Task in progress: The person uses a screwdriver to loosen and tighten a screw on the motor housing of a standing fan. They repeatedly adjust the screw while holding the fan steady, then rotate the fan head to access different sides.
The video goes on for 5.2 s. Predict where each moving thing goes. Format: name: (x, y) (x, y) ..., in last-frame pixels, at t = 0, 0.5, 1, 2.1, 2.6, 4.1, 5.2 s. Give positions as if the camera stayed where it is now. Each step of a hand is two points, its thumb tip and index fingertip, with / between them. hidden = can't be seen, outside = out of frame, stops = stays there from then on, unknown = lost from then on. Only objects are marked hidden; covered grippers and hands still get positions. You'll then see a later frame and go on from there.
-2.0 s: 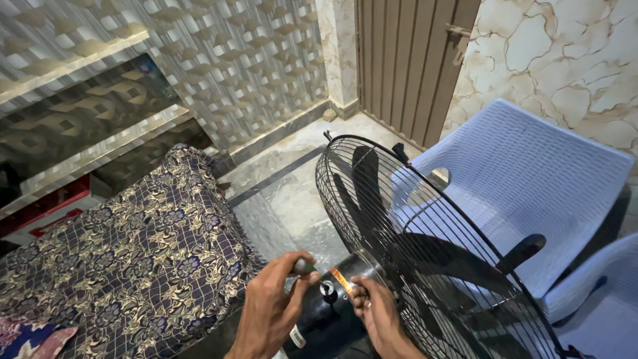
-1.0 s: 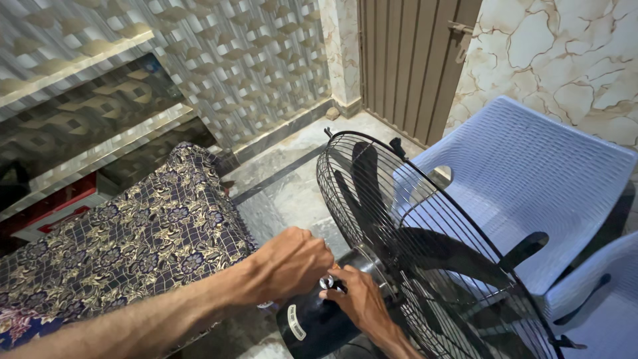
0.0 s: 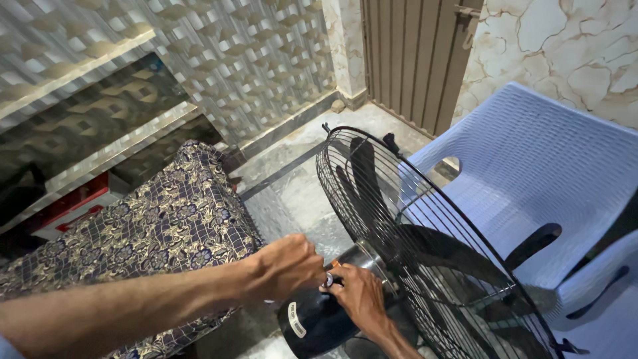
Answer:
left hand: (305, 280)/(296, 274) (304, 287)/(301, 283) (312, 276)/(297, 283) (308, 275)/(307, 270) (325, 291)/(311, 267) (318, 264)/(316, 261) (321, 258)/(318, 256)
right hand: (323, 288)/(330, 278) (324, 293)/(326, 279) (324, 288)/(327, 278) (321, 288)/(328, 273) (321, 288)/(330, 276) (349, 288)/(351, 272) (349, 315)/(356, 312)

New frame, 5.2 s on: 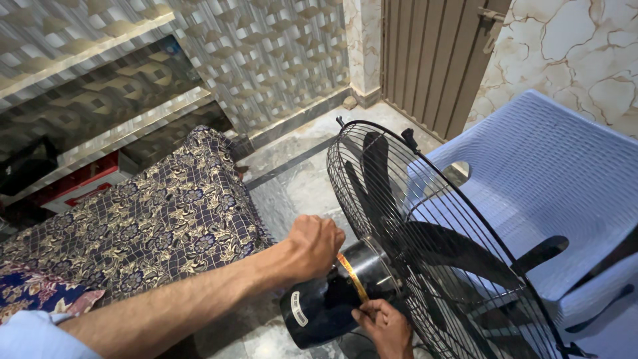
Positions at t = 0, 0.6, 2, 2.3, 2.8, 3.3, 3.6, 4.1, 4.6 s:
left hand: (330, 251)/(328, 249) (323, 244)/(320, 244) (299, 308)/(284, 283) (300, 305)/(288, 285) (300, 305)/(291, 289) (301, 308)/(289, 294) (301, 305)/(293, 292) (306, 300)/(300, 288) (308, 298)/(303, 287)
right hand: (352, 309)/(359, 307) (358, 302)/(346, 320) (374, 320)/(368, 340) (377, 323)/(376, 350) (369, 318)/(369, 317) (363, 316)/(362, 314) (362, 315)/(360, 314) (365, 303)/(358, 303) (371, 295)/(357, 296)

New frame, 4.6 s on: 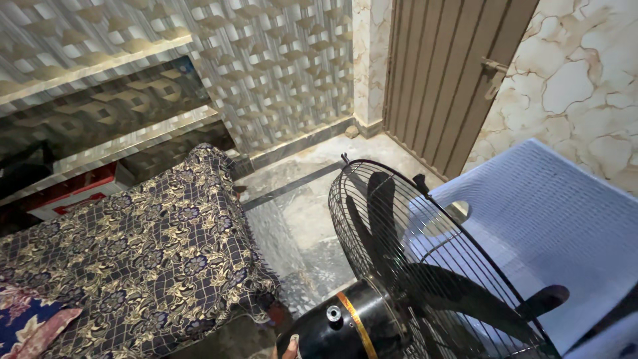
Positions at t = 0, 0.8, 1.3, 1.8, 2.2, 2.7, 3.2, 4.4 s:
green-handled screwdriver: hidden (402, 351) (381, 347) (403, 337) (393, 340) (389, 331) hidden (309, 317)
small metal screw: hidden hidden hidden hidden (352, 330) (355, 320) (365, 312) (353, 317)
left hand: (306, 332)/(301, 319) (309, 351)/(311, 339) (351, 358)/(353, 349) (333, 320)/(336, 315) (349, 330)/(348, 321) (351, 351)/(345, 338) unknown
right hand: (372, 334)/(357, 333) (374, 335)/(339, 335) (373, 319)/(337, 322) (377, 322)/(358, 322) (356, 333)/(348, 333) (361, 326)/(355, 329) (374, 314)/(368, 315) (358, 325)/(353, 317)

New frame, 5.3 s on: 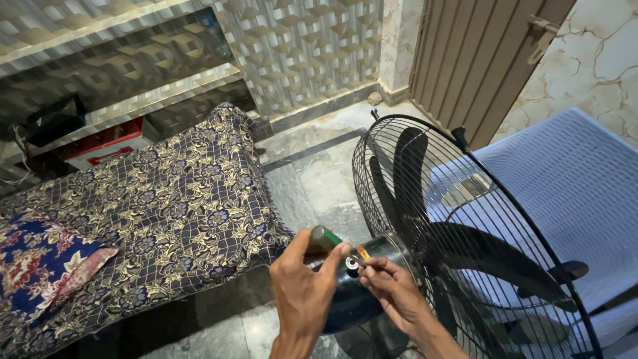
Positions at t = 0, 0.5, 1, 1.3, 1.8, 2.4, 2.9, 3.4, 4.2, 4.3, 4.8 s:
green-handled screwdriver: (334, 243) (337, 239) (344, 236) (353, 227) (344, 232) (348, 243) (357, 250) (360, 256) (357, 253) (357, 253) (349, 247)
left hand: (344, 245)/(334, 243) (350, 242)/(337, 239) (357, 237)/(342, 232) (366, 228)/(350, 223) (355, 233)/(338, 232) (361, 244)/(347, 242) (359, 255)/(354, 243) (358, 264)/(361, 245) (352, 264)/(362, 244) (353, 263)/(362, 243) (356, 248)/(352, 237)

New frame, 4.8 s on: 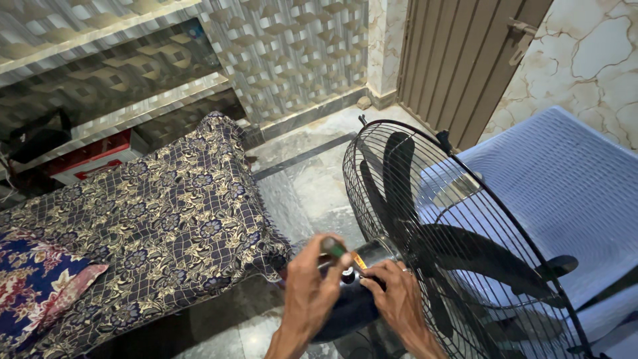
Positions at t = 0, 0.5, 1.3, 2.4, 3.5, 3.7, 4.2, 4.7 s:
green-handled screwdriver: (339, 252) (347, 268) (354, 276) (361, 282) (357, 279) (354, 277) stops
left hand: (345, 253)/(342, 242) (352, 272)/(350, 263) (353, 285)/(347, 277) (359, 292)/(357, 272) (356, 290)/(362, 269) (352, 283)/(359, 270) (349, 279)/(353, 269) (349, 279)/(350, 266)
right hand: (362, 282)/(363, 273) (364, 279)/(365, 272) (366, 282)/(370, 267) (376, 284)/(369, 265) (372, 282)/(371, 269) (368, 282)/(369, 269) stops

